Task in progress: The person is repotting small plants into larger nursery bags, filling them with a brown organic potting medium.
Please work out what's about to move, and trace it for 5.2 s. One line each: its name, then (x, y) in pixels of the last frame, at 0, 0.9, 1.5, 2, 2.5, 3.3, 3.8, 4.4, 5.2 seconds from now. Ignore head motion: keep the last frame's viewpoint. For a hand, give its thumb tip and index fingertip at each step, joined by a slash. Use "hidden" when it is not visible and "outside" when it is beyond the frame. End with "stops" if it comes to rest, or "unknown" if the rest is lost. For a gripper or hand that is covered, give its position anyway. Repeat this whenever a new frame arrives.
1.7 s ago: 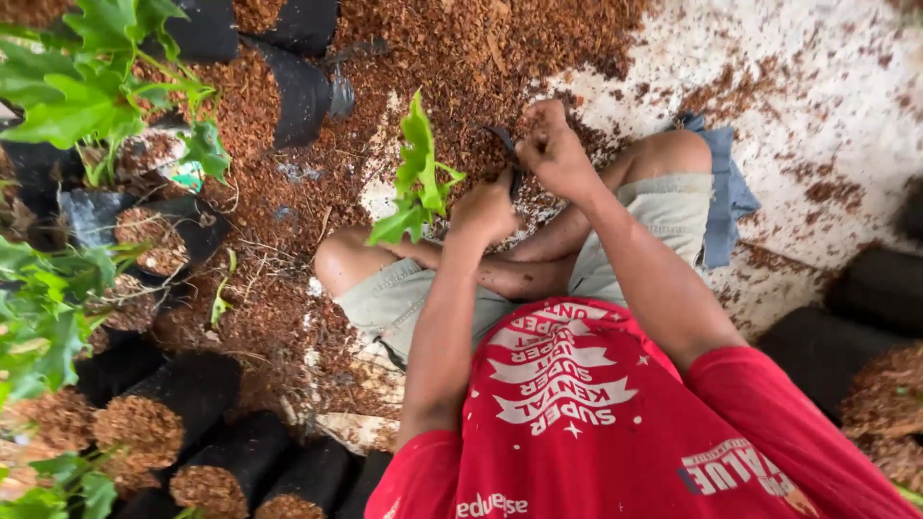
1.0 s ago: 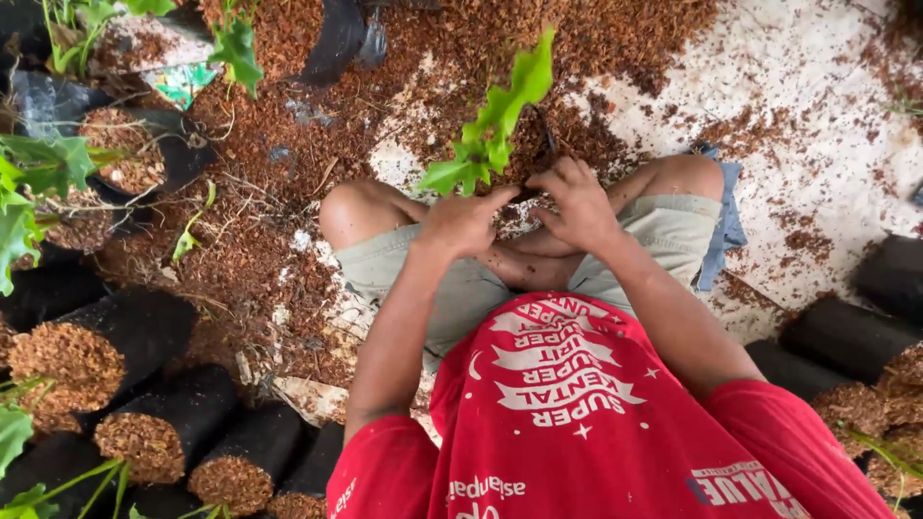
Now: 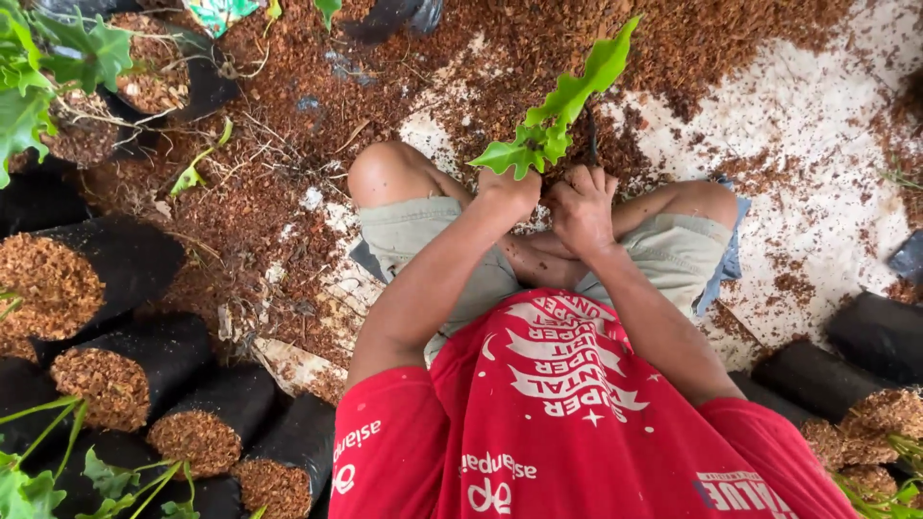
black nursery bag with green seedling: (551, 159) (544, 156) (544, 154) (540, 149) (524, 148) (528, 144) (525, 129) stops
left hand: (513, 178)/(518, 187) (493, 196)/(501, 188) (475, 187)/(506, 170) (514, 156)/(509, 160) (489, 160)/(474, 181) (499, 169)/(480, 164) (507, 187)/(526, 170) (513, 192)/(524, 177) (524, 196)/(528, 185)
right hand: (550, 195)/(557, 201) (532, 189)/(536, 201) (516, 194)/(524, 197) (529, 189)/(530, 197) (548, 117)/(571, 115) (569, 158)/(579, 175) (545, 171)/(552, 202) (554, 172)/(556, 200) (553, 178)/(551, 199)

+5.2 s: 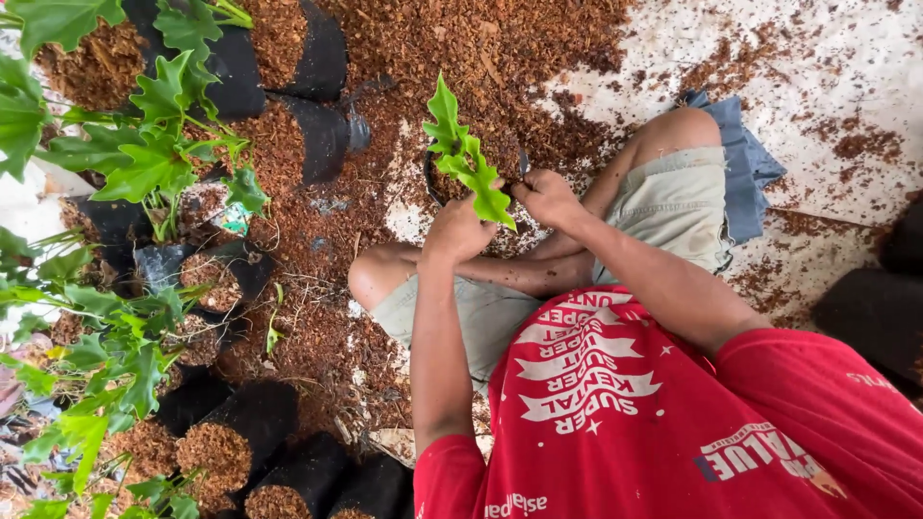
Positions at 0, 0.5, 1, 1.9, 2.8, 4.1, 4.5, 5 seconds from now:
left hand: (491, 228)/(494, 213) (476, 238)/(477, 243) (498, 235)/(494, 245) (483, 230)/(480, 222) (468, 179)/(438, 184) (512, 230)/(504, 199) (518, 239)/(506, 210) (507, 226)/(502, 209)
right hand: (519, 189)/(529, 206) (521, 158)/(535, 178) (509, 196)/(532, 212) (511, 182)/(531, 198) (506, 178)/(513, 154) (511, 179)/(512, 152) (509, 177)/(510, 152) (499, 166)/(508, 150)

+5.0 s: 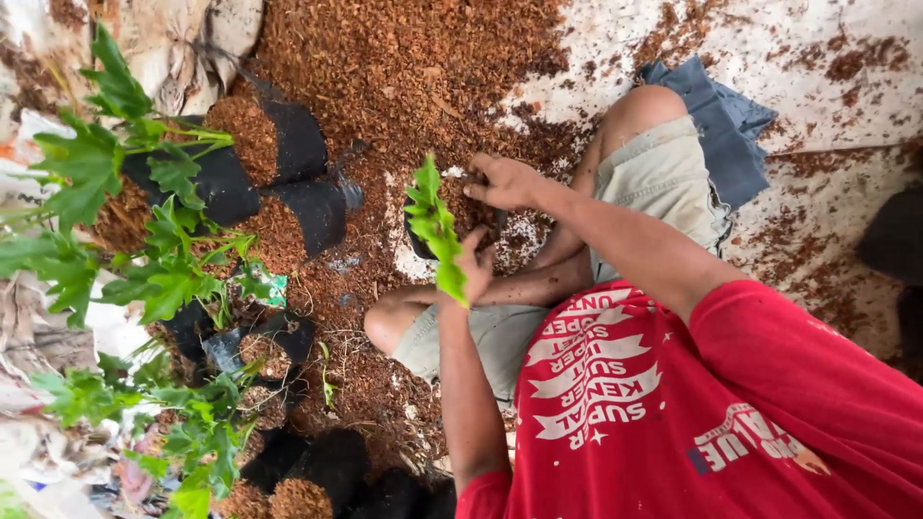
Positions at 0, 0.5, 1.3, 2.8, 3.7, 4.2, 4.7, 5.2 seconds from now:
black nursery bag with green seedling: (450, 213) (449, 201) (464, 209) (490, 211) (467, 192) (459, 195) (472, 203) (458, 203)
left hand: (491, 246)/(484, 230) (481, 224)/(462, 194) (469, 249)/(465, 241) (405, 197)/(416, 175) (386, 238)/(384, 212) (423, 221)/(400, 211) (426, 236)/(428, 239) (412, 224)/(398, 220)
right hand: (469, 192)/(477, 172) (465, 177)/(464, 163) (466, 191)/(478, 163) (527, 164)/(516, 155) (476, 143)/(460, 171) (465, 187)/(454, 160) (492, 174)/(507, 181) (520, 140)/(542, 141)

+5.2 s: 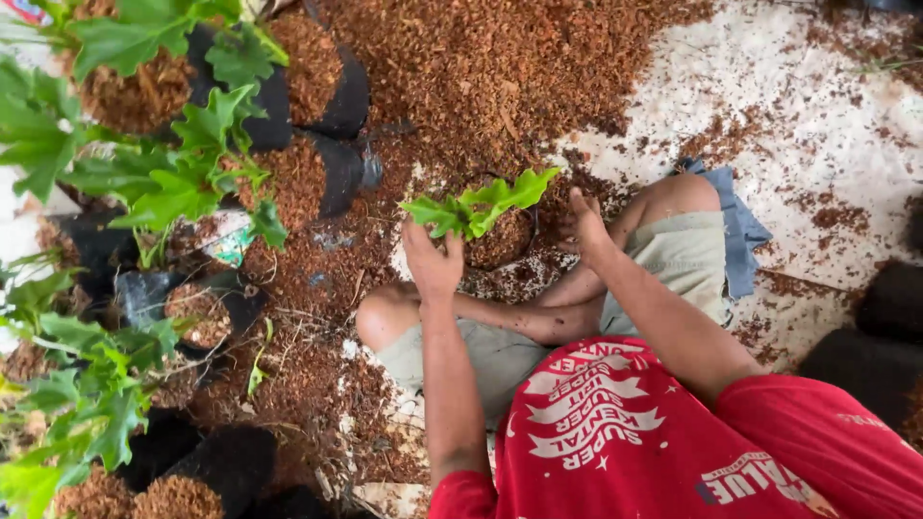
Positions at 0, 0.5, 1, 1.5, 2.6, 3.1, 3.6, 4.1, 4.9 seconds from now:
black nursery bag with green seedling: (492, 226) (510, 222) (513, 218) (503, 217) (507, 238) (514, 241) (501, 228) stops
left hand: (451, 228)/(440, 219) (509, 222)/(506, 222) (521, 209)/(515, 217) (507, 207)/(492, 200) (504, 221)/(495, 229) (503, 224)/(499, 222) (479, 141)/(466, 108) (502, 153)/(509, 123) (450, 226)/(427, 208)
right hand: (573, 188)/(582, 199) (584, 48)/(621, 34) (561, 137)/(579, 102) (560, 152)/(565, 134) (520, 227)/(511, 189) (559, 185)/(566, 143) (577, 172)/(602, 154) (580, 183)/(604, 163) (558, 196)/(558, 185)

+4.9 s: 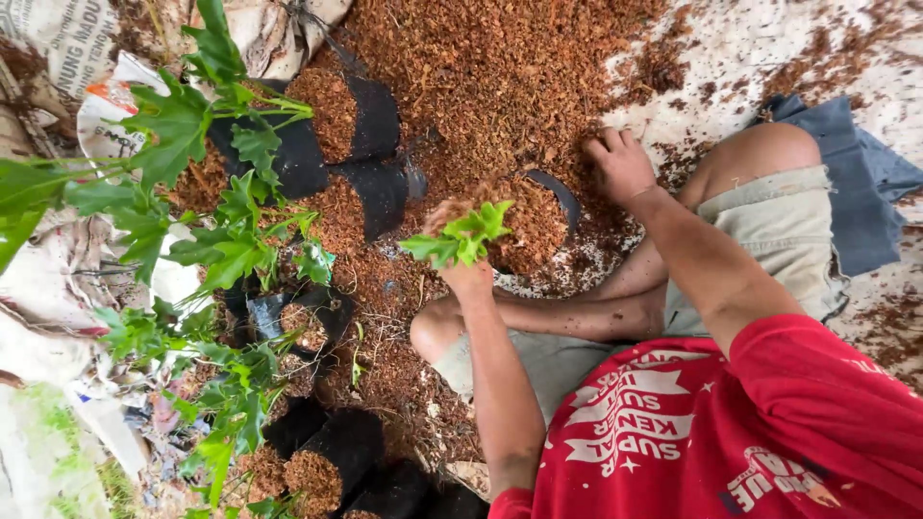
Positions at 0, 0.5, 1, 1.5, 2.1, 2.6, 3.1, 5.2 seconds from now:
black nursery bag with green seedling: (525, 223) (525, 223) (496, 233) (523, 221) (533, 200) (534, 204) (533, 201) (519, 232)
left hand: (471, 230)/(446, 215) (447, 244)/(420, 250) (442, 248)/(437, 232) (487, 243)/(472, 213) (485, 215)/(473, 208) (483, 207)/(480, 197) (477, 220)/(471, 211) (435, 245)/(445, 229)
right hand: (594, 161)/(592, 149) (516, 205)/(506, 195) (494, 221)/(477, 188) (510, 223)/(497, 192) (529, 188)/(528, 187) (521, 184)/(508, 168) (511, 172)/(526, 178) (539, 199)/(542, 172)

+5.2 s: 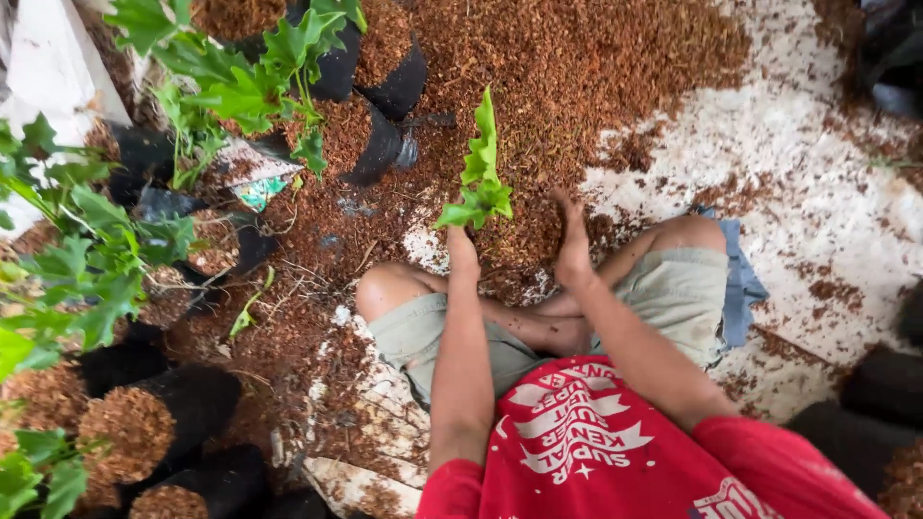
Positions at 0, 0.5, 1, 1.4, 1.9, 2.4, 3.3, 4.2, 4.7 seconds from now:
black nursery bag with green seedling: (512, 231) (517, 222) (514, 214) (511, 210) (516, 214) (507, 223) (512, 227) (507, 229) (499, 232)
left hand: (456, 191)/(456, 193) (444, 192)/(463, 171) (438, 202)/(442, 185) (429, 195)/(444, 177) (446, 202)/(449, 188) (435, 170)/(452, 165) (454, 228)/(460, 230) (432, 217)/(432, 204) (450, 213)/(444, 206)
right hand: (567, 187)/(562, 180) (580, 179)/(567, 164) (587, 164)/(559, 157) (574, 193)/(559, 180) (552, 177)/(546, 173) (566, 185)/(538, 174) (545, 165)/(550, 176) (561, 203)/(545, 175) (534, 209)/(545, 200)

